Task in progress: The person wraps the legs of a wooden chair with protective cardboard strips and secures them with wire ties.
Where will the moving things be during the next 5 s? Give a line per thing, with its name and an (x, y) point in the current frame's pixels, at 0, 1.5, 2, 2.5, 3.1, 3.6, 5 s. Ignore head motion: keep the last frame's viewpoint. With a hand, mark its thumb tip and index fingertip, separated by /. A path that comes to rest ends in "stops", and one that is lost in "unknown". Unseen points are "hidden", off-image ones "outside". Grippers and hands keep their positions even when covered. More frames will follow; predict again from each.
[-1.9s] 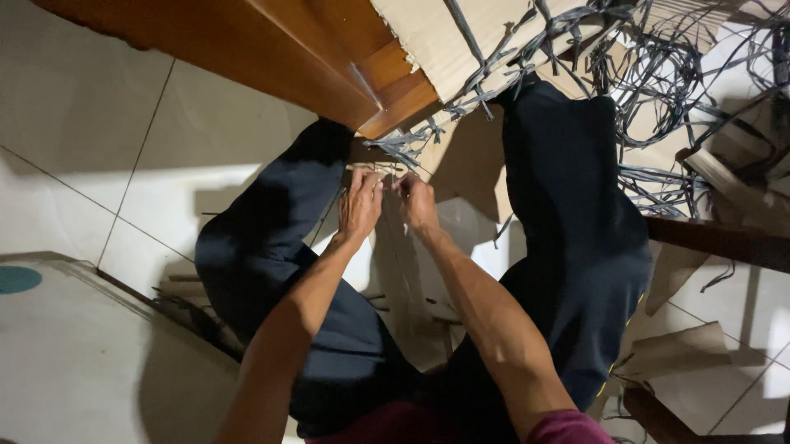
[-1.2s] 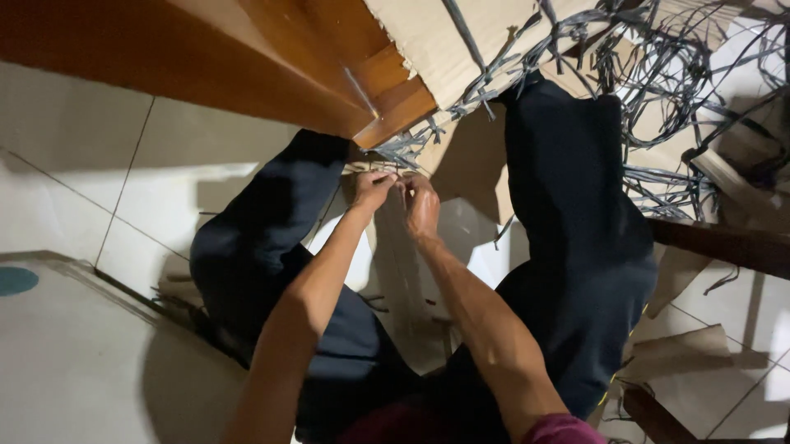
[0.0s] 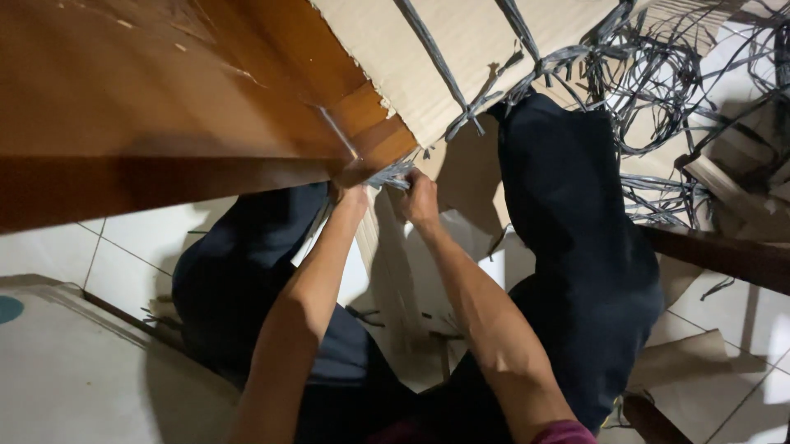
wooden chair partly wrapped in cardboard: (358, 74) (358, 74) (358, 74) (358, 74) (358, 74) (358, 74) outside
small thin white stick: hidden hidden hidden hidden (423, 182) (431, 192) outside
left hand: (375, 167)/(371, 159) (389, 183)/(380, 168) (388, 185)/(380, 176) (382, 185)/(378, 174) (396, 199)/(394, 193) (425, 200)/(423, 193) outside
right hand: (407, 186)/(404, 177) (395, 185)/(395, 182) (398, 181)/(394, 185) (413, 180)/(409, 185) (422, 172)/(417, 179) (441, 186)/(433, 183) outside

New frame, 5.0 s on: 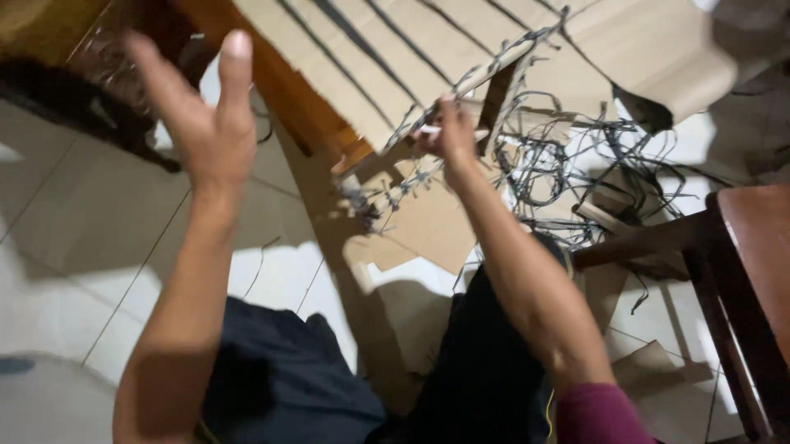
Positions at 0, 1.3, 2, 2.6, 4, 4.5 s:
wooden chair partly wrapped in cardboard: (346, 74) (333, 72) (317, 73) (294, 85) (349, 61) (353, 49)
small thin white stick: (428, 130) hidden hidden (415, 120) hidden (434, 145)
left hand: (238, 60)/(136, 31) (268, 116)/(216, 85) (273, 122)/(222, 108) (218, 116)/(152, 88) (372, 98)/(313, 71) (337, 128)/(319, 111)
right hand: (447, 94)/(440, 105) (421, 121)/(429, 133) (418, 120)/(427, 128) (393, 113)/(405, 124) (422, 122)/(420, 136) (423, 131)/(424, 143)

